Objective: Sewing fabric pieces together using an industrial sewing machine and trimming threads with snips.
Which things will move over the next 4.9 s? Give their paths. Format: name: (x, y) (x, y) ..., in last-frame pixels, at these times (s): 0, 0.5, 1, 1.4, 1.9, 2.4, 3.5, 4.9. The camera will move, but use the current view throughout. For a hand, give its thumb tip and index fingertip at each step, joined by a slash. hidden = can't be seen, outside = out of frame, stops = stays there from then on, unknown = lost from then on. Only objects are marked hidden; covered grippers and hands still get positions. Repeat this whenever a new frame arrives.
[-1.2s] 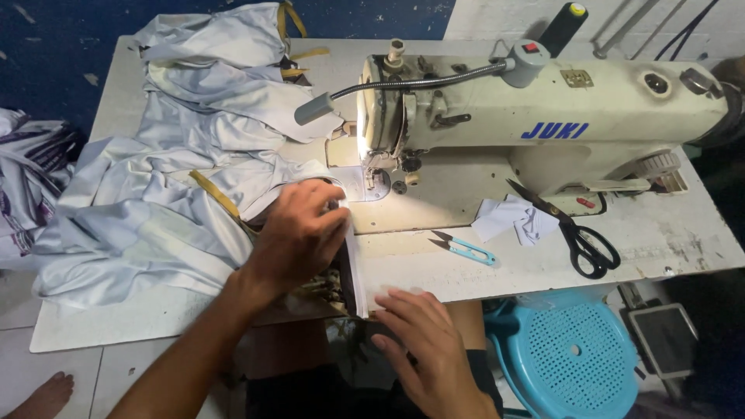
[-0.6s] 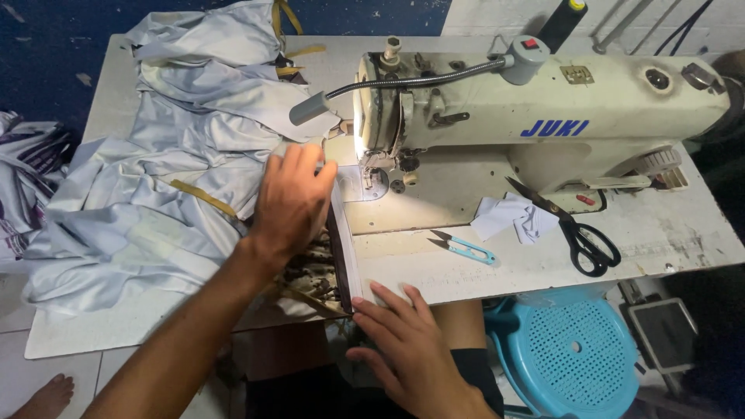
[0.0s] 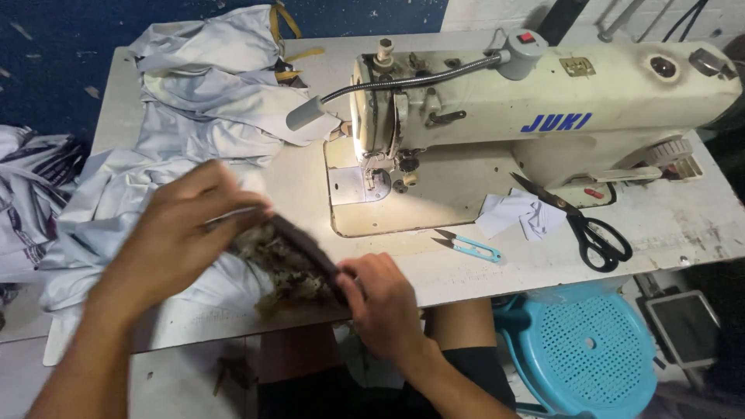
white garment with patterned panel and brown collar: (274, 262) (292, 263) (321, 267) (327, 266) (322, 248) (304, 228) (302, 230) (288, 253)
large black scissors: (579, 223) (579, 223) (579, 223) (579, 223) (579, 223) (579, 223) (579, 223) (465, 353)
left hand: (257, 224)/(270, 208) (305, 202)/(298, 203) (360, 185)/(356, 185) (372, 192)/(369, 193) (341, 166)/(339, 170) (361, 247)/(350, 231) (376, 274)/(348, 208) (376, 295)/(344, 233)
right hand: (340, 279)/(343, 266) (358, 291)/(379, 294) (362, 285)/(388, 288) (365, 285)/(391, 291) (366, 284)/(390, 290) (372, 289)/(393, 288) (396, 318)/(397, 293) (477, 390)/(480, 378)

